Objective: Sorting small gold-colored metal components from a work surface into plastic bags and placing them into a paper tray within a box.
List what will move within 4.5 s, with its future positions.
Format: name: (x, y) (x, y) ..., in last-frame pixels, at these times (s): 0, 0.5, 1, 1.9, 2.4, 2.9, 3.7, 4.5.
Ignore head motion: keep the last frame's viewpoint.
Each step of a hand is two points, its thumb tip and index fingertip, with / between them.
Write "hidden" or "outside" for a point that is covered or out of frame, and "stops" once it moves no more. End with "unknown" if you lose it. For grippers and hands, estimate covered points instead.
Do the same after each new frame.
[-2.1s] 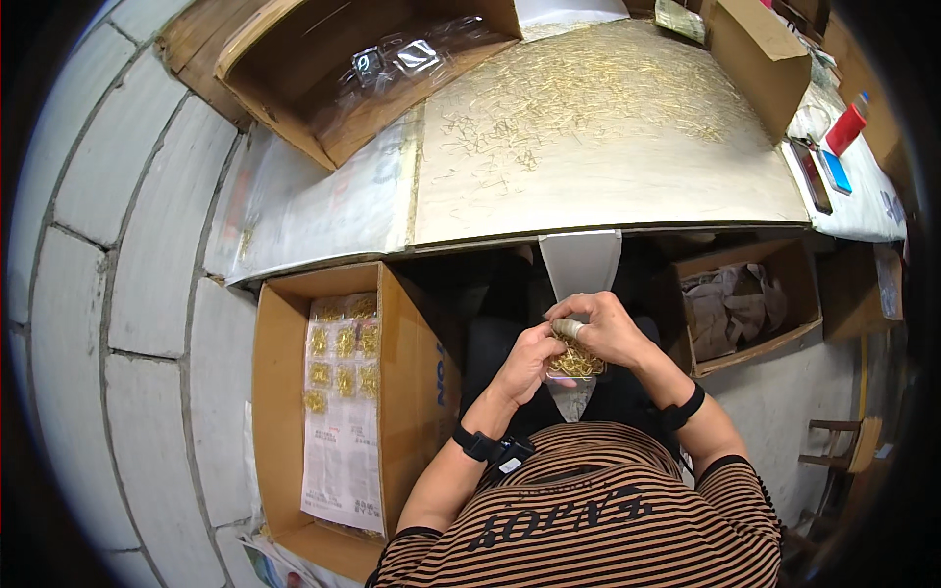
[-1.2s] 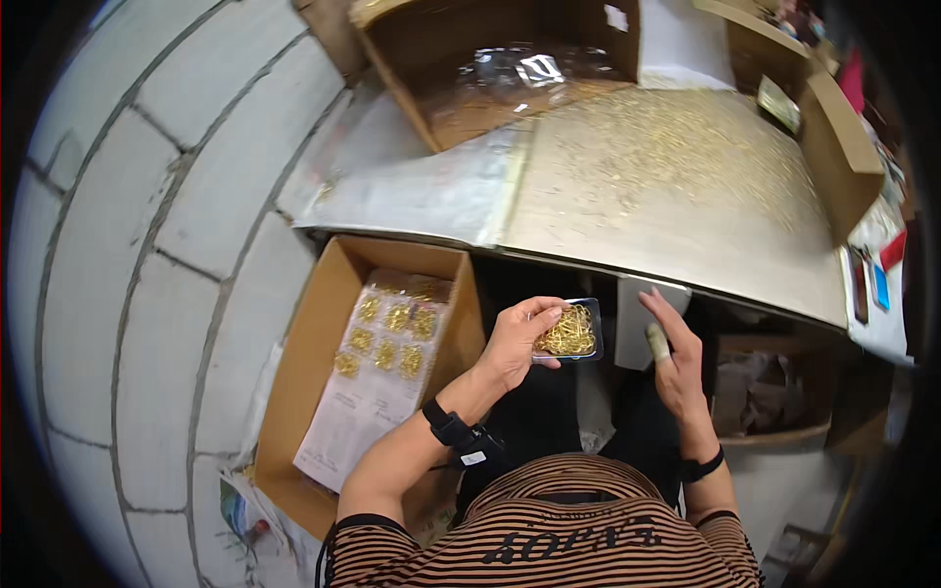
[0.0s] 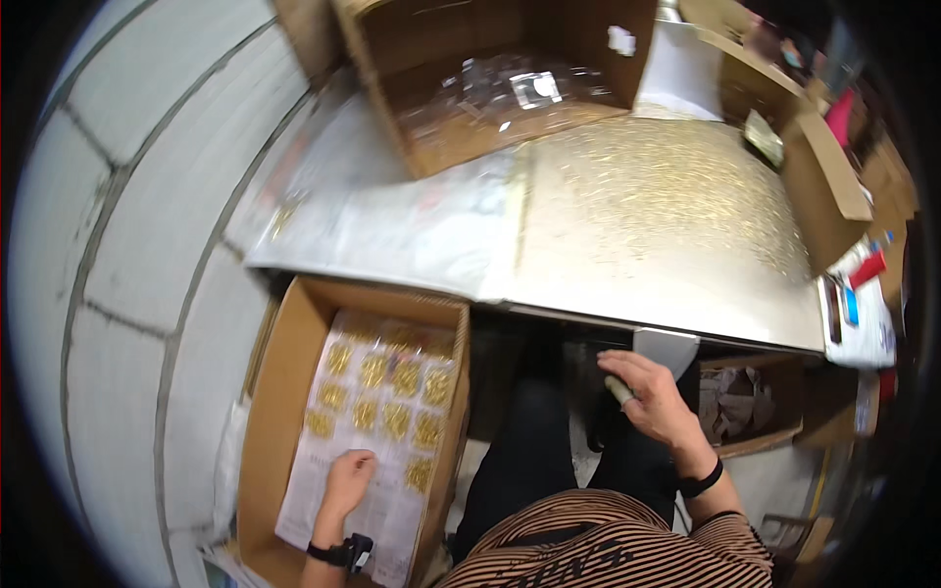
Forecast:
clear plastic blister tray: hidden (488, 126) (557, 179) (571, 396) (617, 429) (623, 425) (626, 442) (628, 431)
left hand: (372, 458)/(372, 455) (509, 147)/(489, 137) (546, 164)/(537, 157) (563, 396)/(559, 376) (614, 389)/(629, 396) (613, 395)/(631, 407) (622, 404)/(636, 417) (615, 399)/(634, 406)
right hand: (614, 382)/(608, 361) (646, 246)/(642, 219) (712, 269)/(733, 244) (710, 256)/(709, 238) (690, 333)/(695, 303) (707, 420)/(703, 399) (632, 452)/(641, 417) (647, 445)/(655, 404)

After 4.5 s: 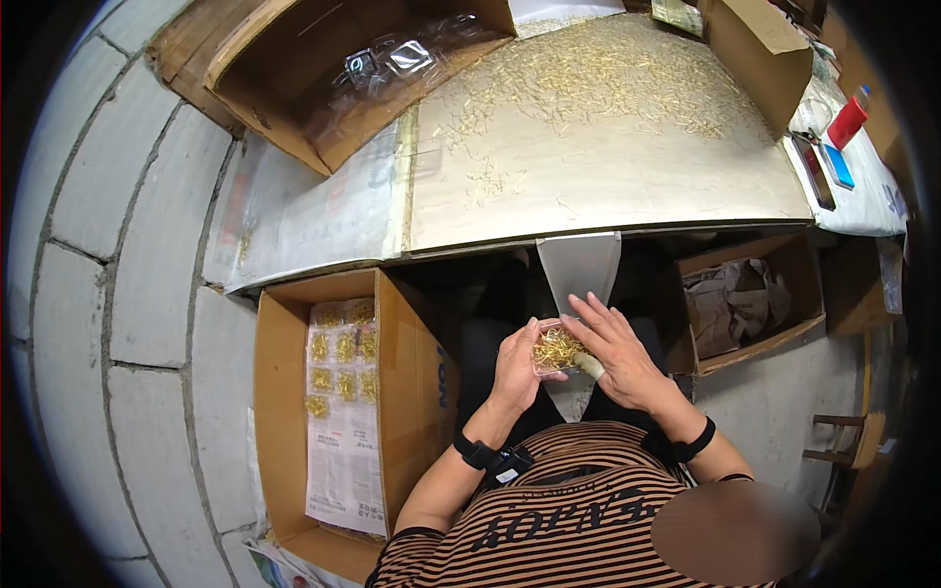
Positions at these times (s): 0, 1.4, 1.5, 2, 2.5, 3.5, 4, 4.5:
clear plastic blister tray: (556, 348) (552, 362) (559, 357) (581, 345) (571, 370) (555, 342) (562, 347) (548, 344)
left hand: (530, 319)/(560, 321) (535, 341)/(552, 344) (541, 334)/(559, 338) (564, 316)/(585, 316) (555, 338)/(575, 349) (525, 316)/(551, 316) (540, 324)/(561, 321) (525, 316)/(545, 312)
right hand: (583, 359)/(571, 314) (563, 208)/(545, 185) (589, 179)/(576, 157) (597, 318)/(577, 289) (606, 349)/(600, 324) (575, 370)/(564, 342) (572, 316)/(565, 311) (559, 347)/(542, 301)

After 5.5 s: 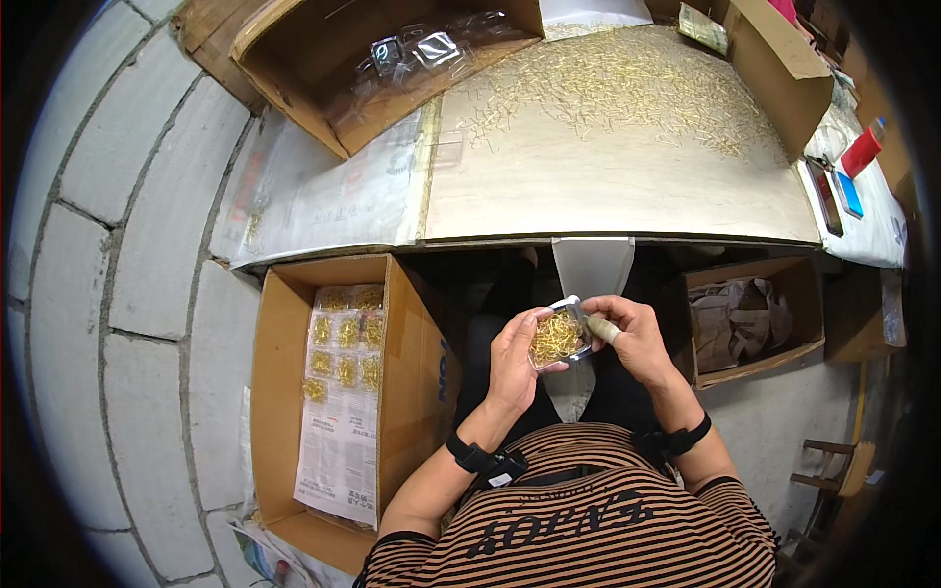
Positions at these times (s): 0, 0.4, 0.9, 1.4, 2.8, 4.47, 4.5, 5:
clear plastic blister tray: (559, 334) (564, 337) (554, 331) (559, 335) (566, 341) (499, 325) (479, 319) (354, 408)
left hand: (528, 315)/(549, 312) (533, 318)/(554, 314) (526, 314)/(547, 308) (536, 312)/(555, 309) (523, 311)/(568, 308) (466, 302)/(491, 297) (450, 297)/(478, 294) (345, 411)/(350, 405)
right hand: (591, 318)/(585, 315) (597, 320)/(592, 323) (586, 326)/(585, 317) (584, 325)/(588, 327) (559, 323)/(559, 265) (527, 335)/(515, 275) (529, 325)/(520, 263) (569, 303)/(558, 256)

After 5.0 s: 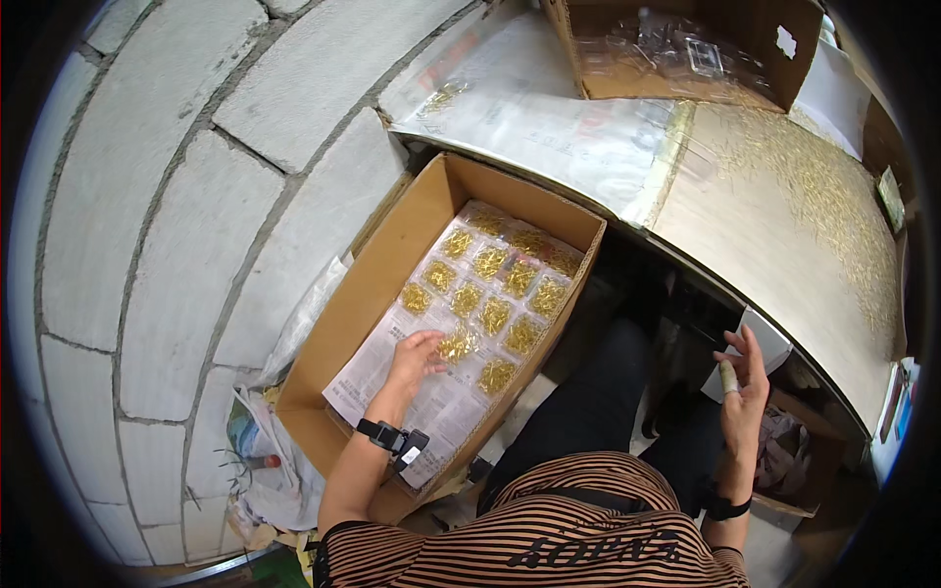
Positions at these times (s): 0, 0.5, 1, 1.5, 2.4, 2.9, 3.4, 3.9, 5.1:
clear plastic blister tray: (459, 344) (474, 355) stops
clear plastic blister tray: hidden hidden (693, 183) (632, 364) (686, 405) (680, 404) (669, 412) (679, 409) (684, 408)
left hand: (436, 337)/(442, 333) (470, 264)/(469, 247) (684, 162)/(677, 163) (623, 353)/(632, 346) (691, 368)/(702, 381) (677, 368)/(688, 385) (678, 394)/(678, 395) (683, 379)/(691, 389) (686, 373)/(696, 387)
right hand: (725, 366)/(744, 324) (800, 320)/(814, 290) (780, 228)/(793, 207) (798, 257)/(809, 237) (749, 309)/(765, 284) (757, 424)/(760, 399) (761, 227)/(772, 198) (747, 287)/(764, 255) (743, 385)/(749, 358)

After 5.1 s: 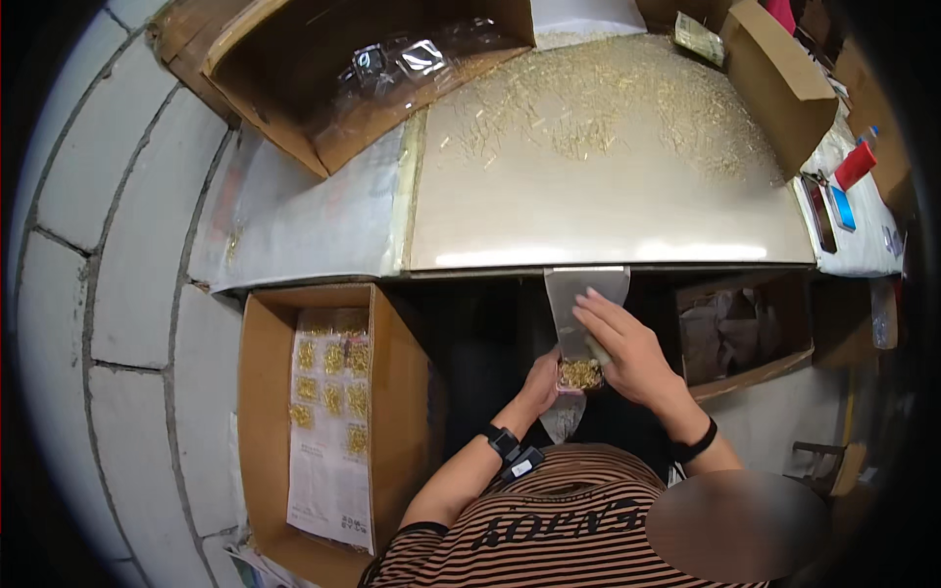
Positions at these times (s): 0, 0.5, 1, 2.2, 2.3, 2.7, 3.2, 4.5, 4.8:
clear plastic blister tray: (579, 373) (558, 394) (552, 387) (554, 377) (555, 378) (554, 369) (514, 377) (583, 367) (565, 390)
left hand: (559, 345)/(581, 348) (550, 368)/(563, 372) (531, 355)/(554, 358) (526, 359)/(548, 351) (529, 361)/(551, 354) (528, 353)/(547, 345) (500, 368)/(508, 359) (564, 338)/(587, 347) (551, 363)/(570, 368)
right hand: (597, 336)/(582, 310) (595, 388)/(587, 356) (569, 417)/(555, 392) (589, 373)/(590, 321) (585, 379)/(586, 330) (597, 348)/(589, 338) (507, 221)/(502, 198) (625, 360)/(615, 336) (623, 387)/(616, 370)

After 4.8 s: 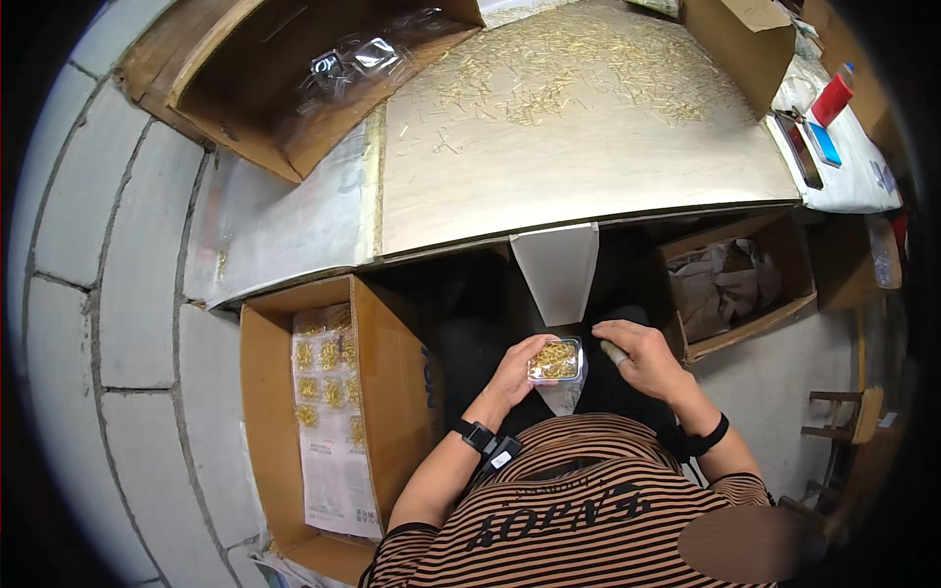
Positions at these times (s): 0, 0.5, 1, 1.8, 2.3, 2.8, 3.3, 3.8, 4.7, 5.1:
clear plastic blister tray: (554, 360) (482, 337) (374, 371) (327, 424) stops
clear plastic blister tray: hidden hidden hidden hidden hidden hidden (365, 152) (489, 354) (563, 342) (558, 351)
left hand: (537, 335)/(557, 338) (460, 325)/(476, 315) (352, 355)/(372, 340) (307, 422)/(317, 410) (342, 429)/(342, 422) (288, 310)/(288, 299) (357, 157)/(352, 160) (483, 358)/(486, 339) (536, 318)/(560, 319) (545, 331)/(560, 333)
right hand: (609, 349)/(598, 332) (579, 333)/(568, 317) (406, 403)/(364, 359) (388, 362)/(356, 340) (426, 360)/(405, 339) (462, 89)/(469, 69) (506, 184)/(490, 150) (514, 165)/(522, 130) (615, 332)/(591, 307) (559, 306)/(541, 289)

